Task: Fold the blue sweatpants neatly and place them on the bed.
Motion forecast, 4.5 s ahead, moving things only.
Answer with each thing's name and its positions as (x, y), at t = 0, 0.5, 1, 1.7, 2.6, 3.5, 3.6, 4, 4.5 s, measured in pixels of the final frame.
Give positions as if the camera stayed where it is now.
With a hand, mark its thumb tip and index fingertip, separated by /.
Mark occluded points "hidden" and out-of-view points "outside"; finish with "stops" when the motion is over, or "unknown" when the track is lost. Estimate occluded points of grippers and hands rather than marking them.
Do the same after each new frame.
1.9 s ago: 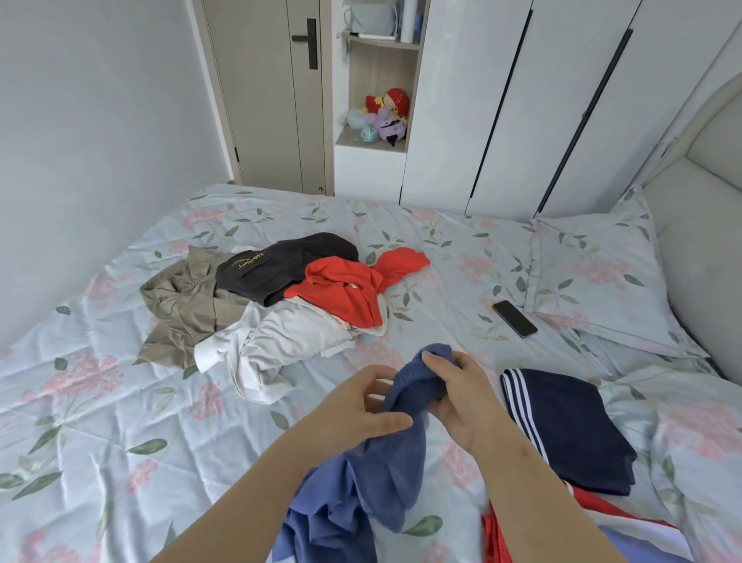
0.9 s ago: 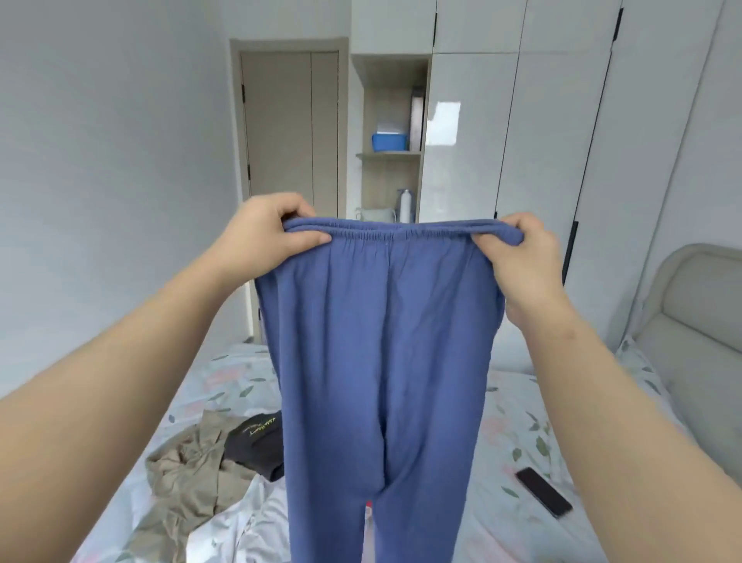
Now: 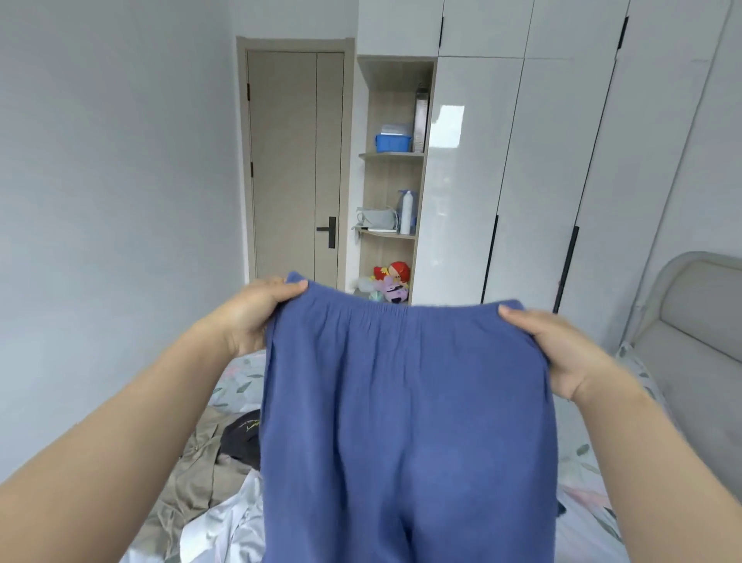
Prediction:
blue sweatpants: (406, 447) (389, 506) (369, 510) (366, 500) (377, 475) (418, 409) (411, 420) (405, 441) (433, 353)
left hand: (307, 285)/(313, 294) (368, 369)/(364, 379) (379, 378)/(375, 379) (347, 359)/(353, 358) (332, 336)/(331, 327) (349, 249)/(349, 259) (353, 278)/(350, 287) (368, 304)/(371, 308) (370, 257)/(374, 259)
right hand: (493, 310)/(479, 320) (417, 381)/(422, 387) (419, 407)/(386, 381) (394, 422)/(424, 418) (427, 363)/(431, 364) (472, 261)/(466, 275) (471, 296)/(480, 311) (459, 317)/(454, 323) (510, 280)/(502, 281)

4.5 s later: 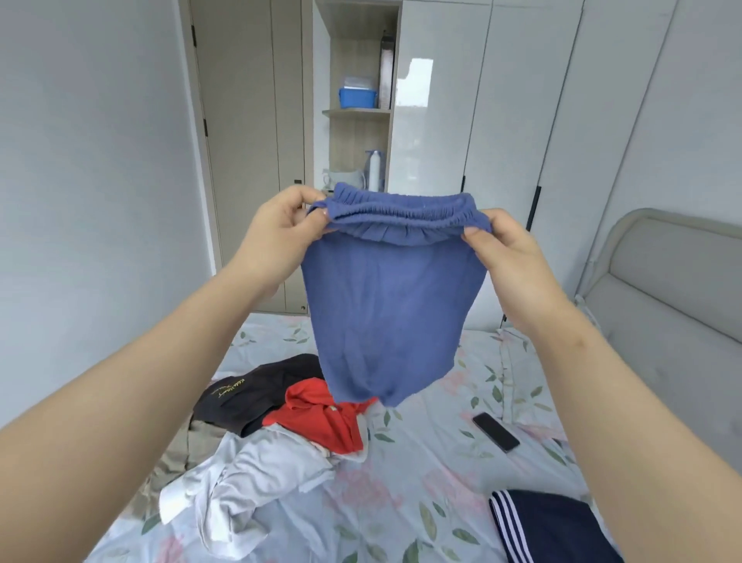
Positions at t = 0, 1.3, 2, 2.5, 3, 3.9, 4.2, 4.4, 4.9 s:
blue sweatpants: (392, 302) outside (350, 560) outside outside outside outside outside outside
left hand: (326, 208)/(330, 210) (300, 520)/(301, 524) outside outside outside (335, 521)/(329, 503) outside outside outside
right hand: (464, 228)/(456, 228) (394, 558)/(401, 559) outside outside outside (393, 525)/(403, 513) outside outside outside

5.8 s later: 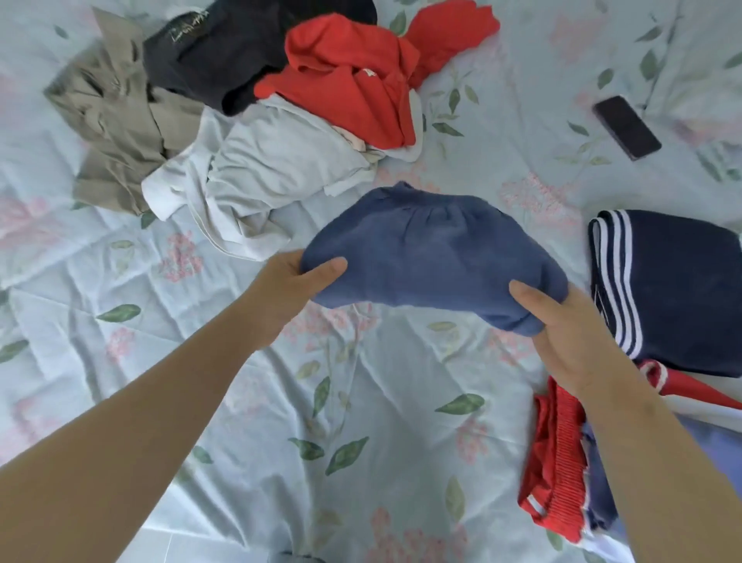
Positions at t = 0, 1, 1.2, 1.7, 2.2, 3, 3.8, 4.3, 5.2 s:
blue sweatpants: (429, 255) (407, 388) (404, 387) (408, 385) (402, 389) (403, 388) (403, 387) (468, 187) hidden
left hand: (346, 259)/(352, 258) (375, 391)/(380, 377) (373, 391)/(358, 372) (366, 408)/(372, 333) (384, 353)/(379, 339) (360, 319)/(367, 318) (385, 383)/(380, 380) outside unknown
right hand: (508, 283)/(499, 263) (438, 395)/(439, 391) (428, 384)/(445, 370) (422, 432)/(424, 434) (422, 358)/(434, 356) (438, 453)/(419, 448) (417, 394)/(426, 389) outside unknown

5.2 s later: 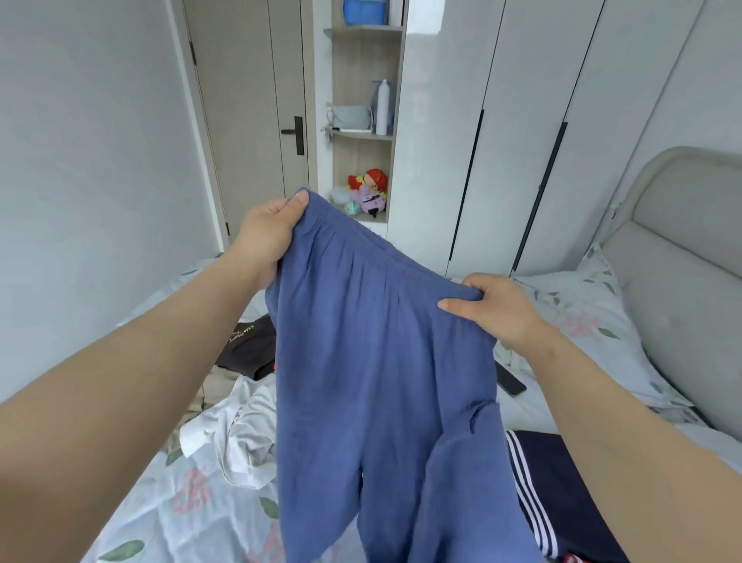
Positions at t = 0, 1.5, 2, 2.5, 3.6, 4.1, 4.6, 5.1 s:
blue sweatpants: (388, 395) (347, 355) (337, 345) (376, 352) (435, 442) outside (420, 522) (409, 528)
left hand: (307, 191)/(313, 213) (322, 225)/(322, 222) (322, 218)/(315, 221) (312, 236)/(308, 247) (320, 327)/(325, 339) (324, 541)/(326, 551) (397, 430)/(392, 402) outside
right hand: (439, 303)/(464, 307) (403, 258)/(425, 257) (429, 261)/(434, 262) (442, 260)/(446, 268) (528, 357)/(541, 386) outside (470, 450)/(465, 439) outside

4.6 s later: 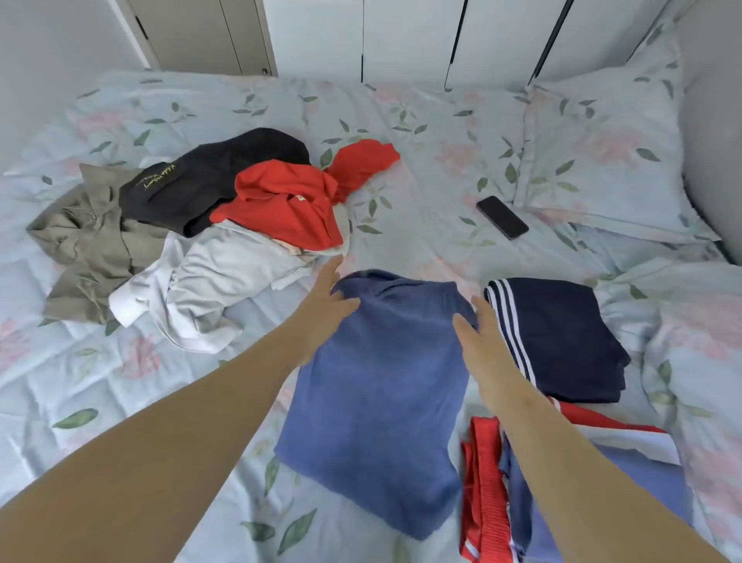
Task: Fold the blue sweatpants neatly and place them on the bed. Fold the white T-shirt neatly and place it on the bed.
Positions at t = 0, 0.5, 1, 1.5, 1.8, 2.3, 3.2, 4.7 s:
blue sweatpants: (383, 400) (381, 381) (384, 374) (363, 462) (379, 412) (391, 395) (610, 460) (528, 444)
left hand: (355, 299)/(350, 261) (331, 475)/(349, 421) (321, 449)/(342, 436) (324, 494)/(306, 495) (361, 356)/(362, 353) (355, 397)/(324, 374) (565, 462)/(545, 410) (254, 394)/(245, 360)
right hand: (453, 318)/(448, 303) (374, 475)/(384, 429) (402, 484)/(390, 458) (402, 535)/(417, 542) (438, 375)/(438, 374) (406, 405)/(457, 399) (663, 475)/(697, 451) (298, 383)/(310, 348)

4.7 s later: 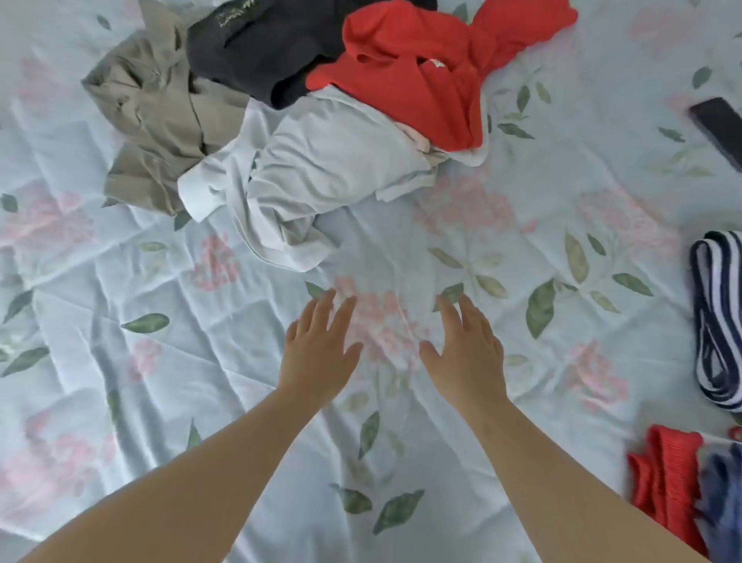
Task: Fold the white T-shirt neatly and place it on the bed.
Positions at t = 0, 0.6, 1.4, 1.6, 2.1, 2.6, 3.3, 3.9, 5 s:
white T-shirt: (325, 168) (358, 166) (374, 183) (387, 178) (355, 66) (408, 254) outside (371, 163) (401, 253)
left hand: (360, 337)/(350, 290) (265, 235)/(267, 243) (175, 133)/(218, 159) unknown
right hand: (423, 336)/(441, 290) (372, 339)/(386, 299) (369, 364)/(427, 259) (241, 430)/(405, 187) unknown

